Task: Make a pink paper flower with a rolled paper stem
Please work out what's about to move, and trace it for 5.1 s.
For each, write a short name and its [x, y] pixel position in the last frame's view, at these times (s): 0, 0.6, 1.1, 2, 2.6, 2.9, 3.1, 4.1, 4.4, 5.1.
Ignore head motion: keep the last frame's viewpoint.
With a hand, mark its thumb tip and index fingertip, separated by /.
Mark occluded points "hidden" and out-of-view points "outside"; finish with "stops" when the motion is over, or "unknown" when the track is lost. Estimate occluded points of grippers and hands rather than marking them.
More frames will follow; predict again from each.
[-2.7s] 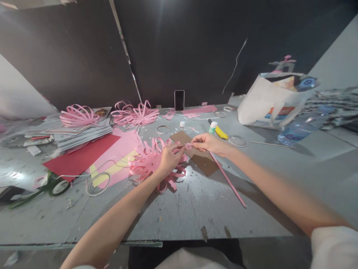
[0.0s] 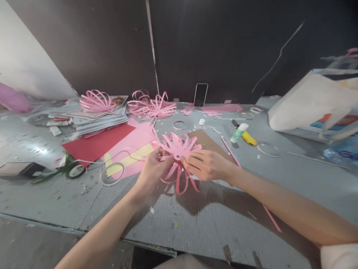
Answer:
right hand: [186, 162]/[186, 165] [186, 162]/[186, 165] [187, 160]/[186, 164] [188, 159]/[183, 162] [188, 148]/[186, 147] [183, 153]/[185, 154] [181, 154]/[186, 155] [179, 158]/[184, 158] [179, 156]/[185, 158] [179, 161]/[190, 160]

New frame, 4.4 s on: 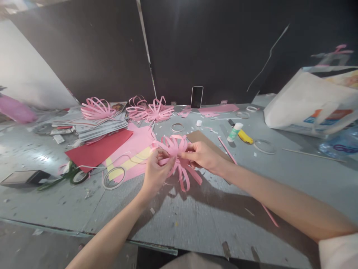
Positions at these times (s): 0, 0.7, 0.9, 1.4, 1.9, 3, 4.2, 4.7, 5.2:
pink looped paper flower: [176, 159] [177, 159] [177, 158] [177, 158] [177, 158] [178, 155] [183, 159] [184, 156] [177, 141]
left hand: [177, 157]/[168, 159] [178, 158]/[168, 157] [178, 158]/[168, 157] [178, 159]/[168, 157] [177, 158]/[168, 157] [168, 154]/[168, 149] [162, 158]/[169, 153] [161, 157]/[168, 154] [161, 158]/[168, 156]
right hand: [176, 157]/[182, 159] [176, 162]/[187, 161] [177, 162]/[186, 161] [179, 163]/[182, 163] [179, 159]/[181, 158] [181, 148]/[190, 150] [182, 151]/[192, 153] [184, 144]/[193, 148] [183, 125]/[190, 131]

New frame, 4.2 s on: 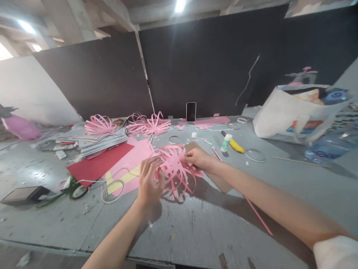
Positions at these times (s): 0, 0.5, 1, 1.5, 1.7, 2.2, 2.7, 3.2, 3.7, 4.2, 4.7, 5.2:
pink looped paper flower: [175, 169] [175, 166] [172, 152] [166, 152] [166, 152] [166, 148] [163, 151] [135, 148] stops
pink paper scrap with round holes: [181, 125] [181, 125] [181, 125] [181, 125] [181, 125] [181, 125] [181, 125] [181, 125] [179, 124] [180, 123] [183, 122] [185, 141]
left hand: [159, 169]/[165, 164] [158, 168]/[164, 165] [157, 169]/[164, 167] [168, 176]/[174, 177] [171, 179]/[178, 180] stops
right hand: [178, 162]/[187, 164] [179, 155]/[187, 159] [177, 138]/[184, 143] [167, 140]/[173, 143] [170, 142]/[175, 145] [169, 144]/[175, 145] [175, 142]/[180, 143] [183, 131]/[183, 133] [175, 134]/[176, 129] [177, 130]/[178, 126] [184, 120]/[185, 120] unknown

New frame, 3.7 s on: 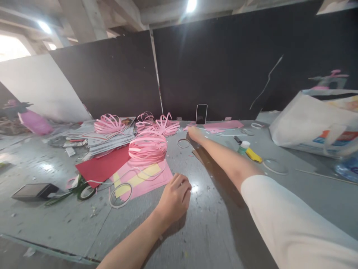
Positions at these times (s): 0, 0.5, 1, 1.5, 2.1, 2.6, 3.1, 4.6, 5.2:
pink paper scrap with round holes: [189, 127] [189, 126] [193, 124] [196, 146] [203, 192] [214, 179] [198, 180] [210, 198] [211, 200]
white glue stick cap: [206, 140] [206, 140] [206, 140] [206, 140] [206, 140] [206, 140] [206, 140] [205, 182] [201, 183]
left hand: [186, 188]/[192, 194] [185, 187]/[190, 193] [185, 187]/[190, 194] [183, 187]/[190, 191] [193, 173]/[198, 169] [191, 174]/[196, 172] [189, 175]/[197, 175] [204, 193]/[201, 173] [204, 193]/[201, 172]
right hand: [184, 136]/[185, 132] [186, 133]/[188, 129] [195, 123]/[196, 123] unknown

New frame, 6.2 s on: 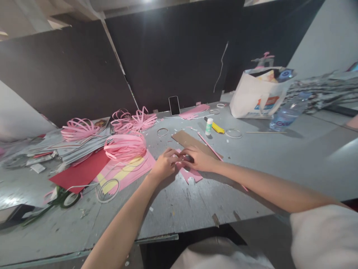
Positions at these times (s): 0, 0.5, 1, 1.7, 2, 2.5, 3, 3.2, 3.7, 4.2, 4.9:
yellow utility knife: [216, 127] [216, 127] [221, 126] [244, 118] [215, 138] [197, 146] stops
left hand: [175, 160]/[185, 161] [172, 162]/[184, 164] [173, 163]/[184, 163] [173, 161]/[184, 161] [170, 161]/[184, 160] [176, 165]/[185, 160] [169, 162]/[184, 162] [170, 162]/[184, 163] [170, 163]/[183, 163] [184, 167]/[184, 167] [189, 177]/[184, 158]
right hand: [181, 162]/[179, 159] [228, 122]/[227, 120] [222, 129]/[226, 128] [260, 104]/[255, 108] [219, 119]/[220, 126] [198, 140]/[204, 141] [197, 139]/[203, 140] [197, 138]/[205, 138] [200, 137]/[205, 138] [200, 137]/[206, 138] [197, 139]/[202, 141]

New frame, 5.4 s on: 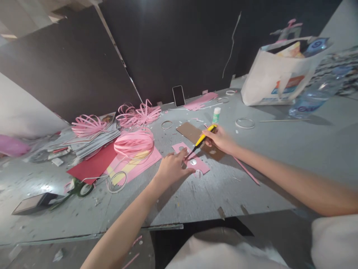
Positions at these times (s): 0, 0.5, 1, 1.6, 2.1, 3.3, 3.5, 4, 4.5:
yellow utility knife: [202, 139] [204, 136] [209, 132] [206, 134] [202, 138] [201, 140] [201, 140] [203, 139] [210, 135]
right hand: [202, 131]/[207, 132] [204, 128]/[210, 128] [208, 125]/[217, 123] [208, 126]/[214, 126] [202, 131]/[206, 132] [202, 133]/[207, 134] [202, 133]/[207, 134] [202, 133]/[210, 131] [207, 129]/[216, 126]

